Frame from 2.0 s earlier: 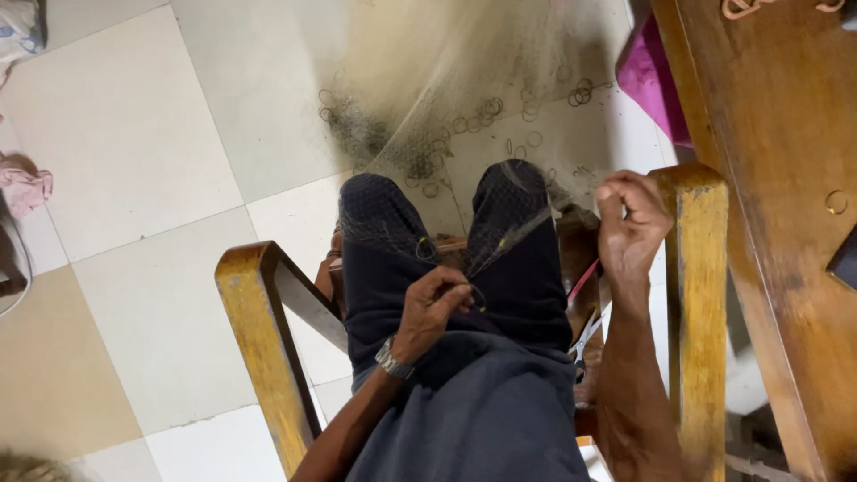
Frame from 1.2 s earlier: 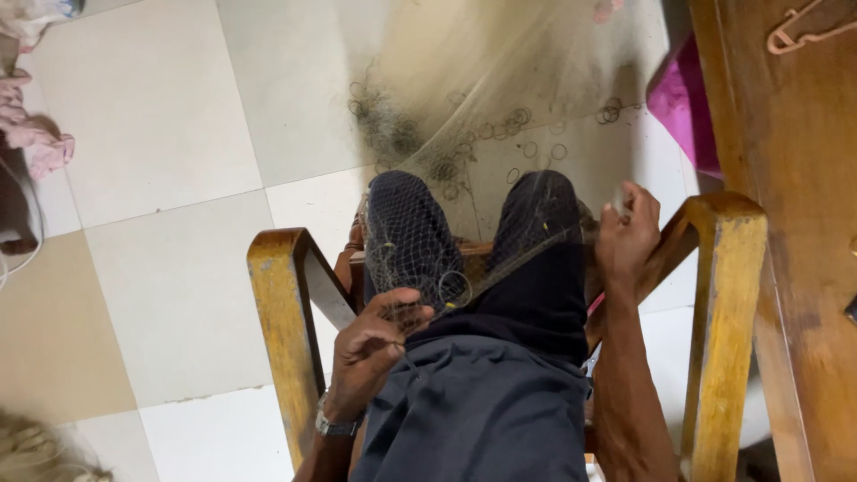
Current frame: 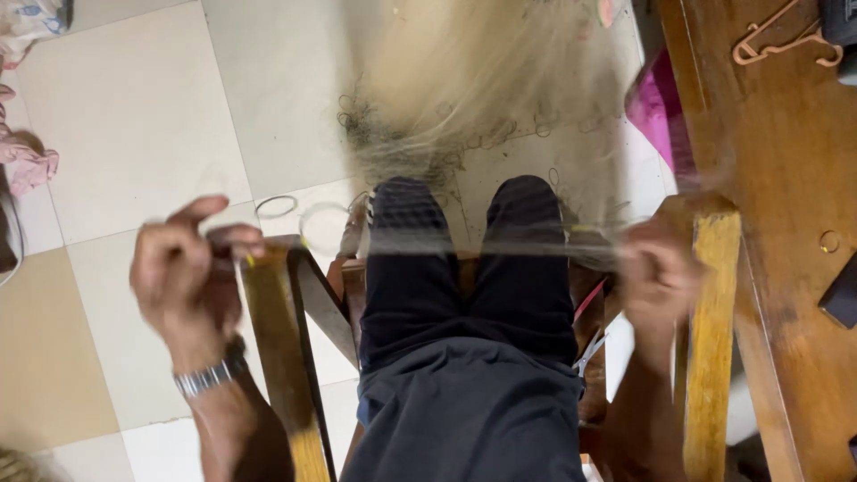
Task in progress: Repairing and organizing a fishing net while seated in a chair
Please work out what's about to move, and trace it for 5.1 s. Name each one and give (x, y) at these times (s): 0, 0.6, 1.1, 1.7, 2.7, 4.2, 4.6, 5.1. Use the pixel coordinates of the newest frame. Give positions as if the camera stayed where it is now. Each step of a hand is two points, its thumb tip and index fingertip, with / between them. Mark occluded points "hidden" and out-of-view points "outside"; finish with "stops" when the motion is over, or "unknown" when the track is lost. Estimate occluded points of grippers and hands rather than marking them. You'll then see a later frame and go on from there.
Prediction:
translucent fishing net with rings: (462, 114) (446, 118) (433, 120) (463, 123) (475, 124) (481, 126) (492, 121) (500, 115)
left hand: (209, 239)/(207, 253) (264, 177)/(260, 177) (276, 192)/(277, 188) (483, 293)/(485, 303) (419, 277)/(430, 287) (424, 242)/(434, 252) (339, 257)/(349, 269) (285, 207)/(299, 214)
right hand: (628, 270)/(623, 241) (540, 284)/(541, 285) (550, 283)/(548, 287) (508, 307)/(507, 302) (536, 255)/(540, 234) (523, 286)/(510, 278) (638, 265)/(634, 265) (640, 267)/(621, 271)

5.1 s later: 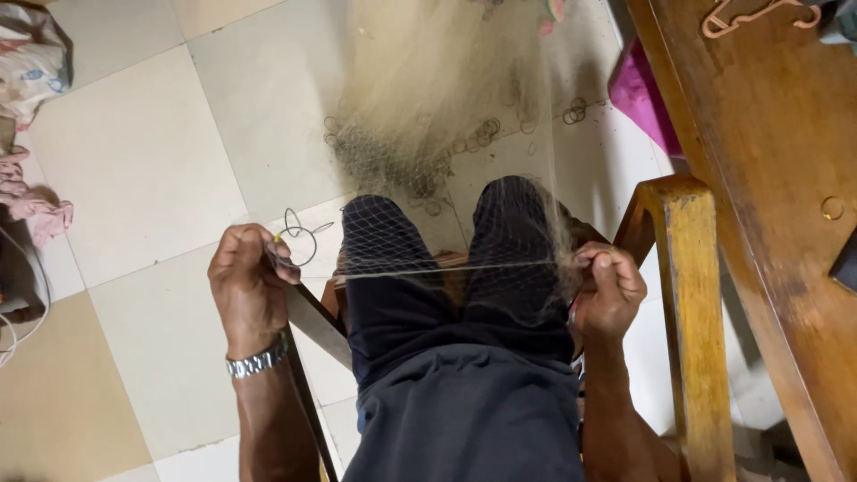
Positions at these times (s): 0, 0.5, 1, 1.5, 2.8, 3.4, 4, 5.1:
left hand: (245, 234)/(259, 239) (445, 269)/(442, 242) (480, 280)/(480, 283) (483, 263)/(490, 255) (488, 260)/(492, 265) (498, 267)/(501, 259) (456, 266)/(456, 290) (475, 261)/(483, 269)
right hand: (606, 253)/(589, 259) (535, 267)/(533, 267) (520, 262)/(518, 263) (495, 261)/(488, 254) (504, 265)/(502, 256) (508, 262)/(509, 253) (514, 257)/(516, 248) (528, 251)/(521, 240)

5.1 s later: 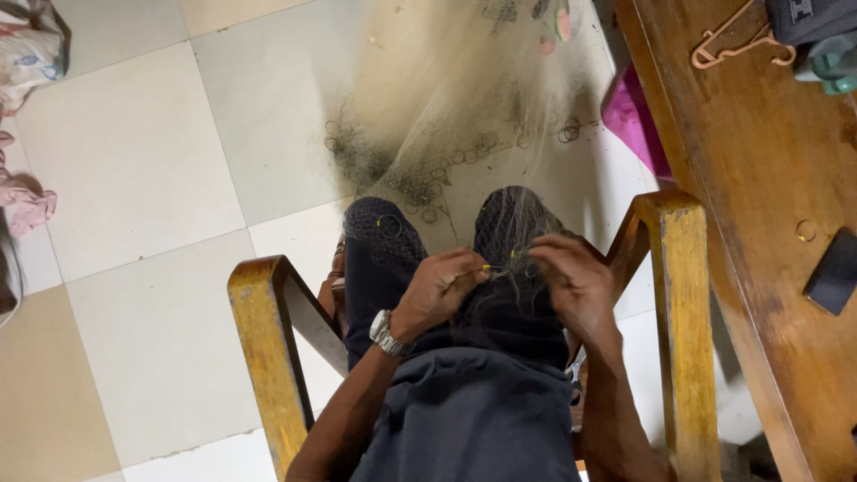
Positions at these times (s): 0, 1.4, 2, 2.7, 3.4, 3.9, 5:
left hand: (485, 265)/(491, 273) (488, 246)/(487, 258) (509, 275)/(517, 271) (532, 303)/(540, 281) (549, 287)/(550, 284) (547, 274)/(550, 272) (540, 277)/(566, 256)
right hand: (535, 258)/(528, 247) (519, 257)/(509, 258) (523, 264)/(522, 259) (556, 288)/(554, 279) (569, 300)/(566, 286) (572, 287)/(569, 278) (574, 287)/(568, 280)

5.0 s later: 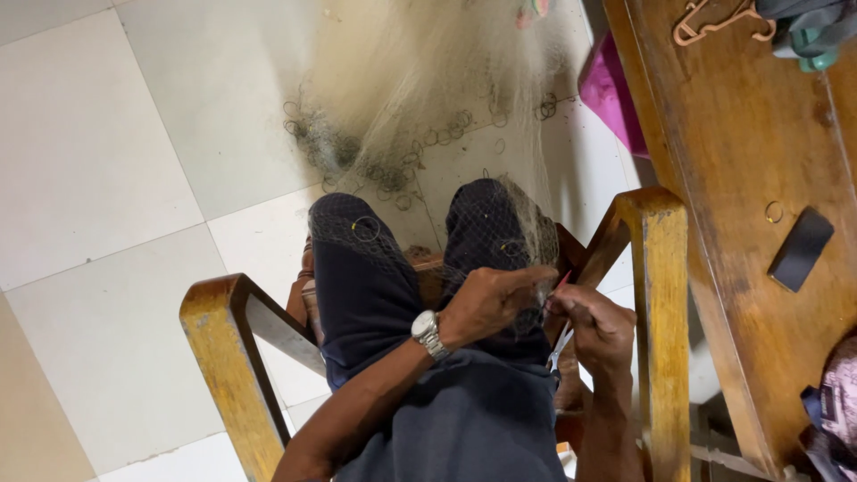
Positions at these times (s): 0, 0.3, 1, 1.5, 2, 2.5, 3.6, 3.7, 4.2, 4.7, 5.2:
translucent fishing net with rings: (418, 118) (418, 118) (414, 120) (419, 121) (439, 107) (445, 101) (437, 102) (436, 102) (447, 98) (445, 95) (455, 91)
left hand: (525, 289)/(552, 268) (549, 296)/(546, 295) (531, 298)/(524, 296) (505, 298)/(492, 305) (494, 271)/(475, 279) (502, 247)/(492, 255) (495, 291)/(490, 258) (485, 305)/(480, 270) (451, 316)/(450, 298) (428, 279)/(434, 266) (435, 341)/(446, 333)
right hand: (560, 297)/(554, 292) (568, 301)/(566, 292) (542, 295)/(546, 291) (512, 292)/(508, 280) (524, 272)/(518, 275) (514, 263)/(509, 261) (537, 246)/(536, 230) (545, 238)/(545, 221) (515, 248)/(516, 245) (602, 326)/(593, 322) (398, 409)/(381, 386)

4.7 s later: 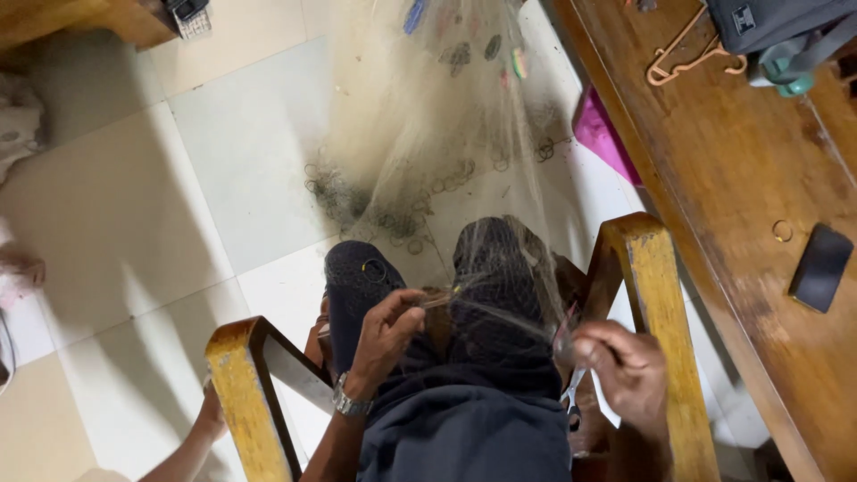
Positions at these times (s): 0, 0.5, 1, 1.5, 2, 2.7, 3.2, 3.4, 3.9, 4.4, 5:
translucent fishing net with rings: (422, 147) (423, 144) (444, 149) (402, 153) (378, 150) (387, 160) (385, 131) (379, 124) (399, 115) (420, 116) (403, 117)
left hand: (420, 309)/(427, 298) (421, 363)/(435, 357) (274, 357)/(329, 368) (57, 266)/(99, 274) (324, 455)/(364, 360) (220, 381)/(250, 356) (129, 282)/(173, 273) (100, 276)/(148, 268) (262, 301)/(256, 276) (449, 251)/(473, 256) (259, 290)/(323, 228)
right hand: (580, 344)/(572, 341) (383, 423)/(367, 403) (525, 277)/(515, 278) (536, 330)/(532, 324) (303, 404)/(297, 409) (388, 291)/(402, 239) (527, 213)/(528, 216) (520, 191)/(519, 196) (382, 261)/(404, 280) (316, 333)/(276, 304) (393, 219)/(417, 185)

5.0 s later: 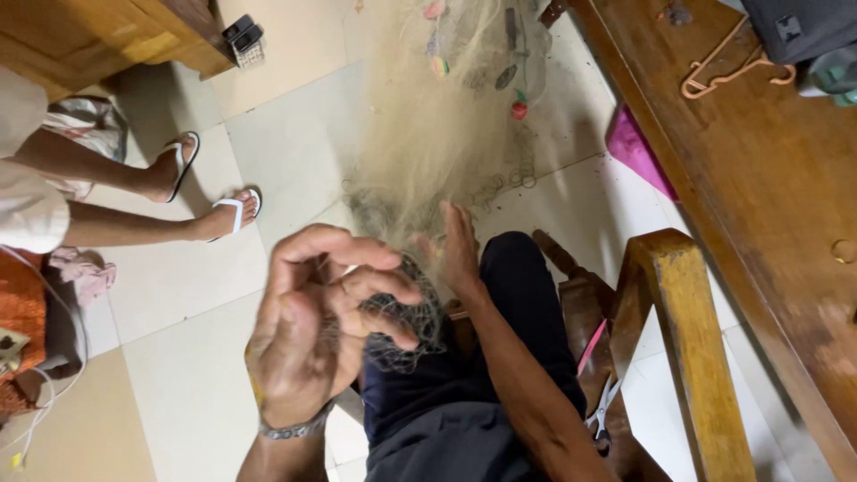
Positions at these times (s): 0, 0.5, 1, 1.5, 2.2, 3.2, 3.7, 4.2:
translucent fishing net with rings: (428, 141) (396, 151) (440, 145) (420, 178) (398, 201) (443, 216) (430, 207) (429, 205)
left hand: (289, 297)/(347, 244) (156, 166)/(175, 160) (369, 222)/(386, 212) (264, 257)/(270, 252) (278, 279)/(270, 269) (431, 366)/(451, 373) (437, 343)/(449, 343) (438, 352)/(430, 352)
right hand: (421, 235)/(445, 203) (601, 174)/(591, 189) (576, 324)/(580, 329) (555, 355)/(573, 359) (490, 382)/(498, 366) (536, 341)/(524, 327) (529, 332)/(530, 330) (535, 349)/(531, 343)

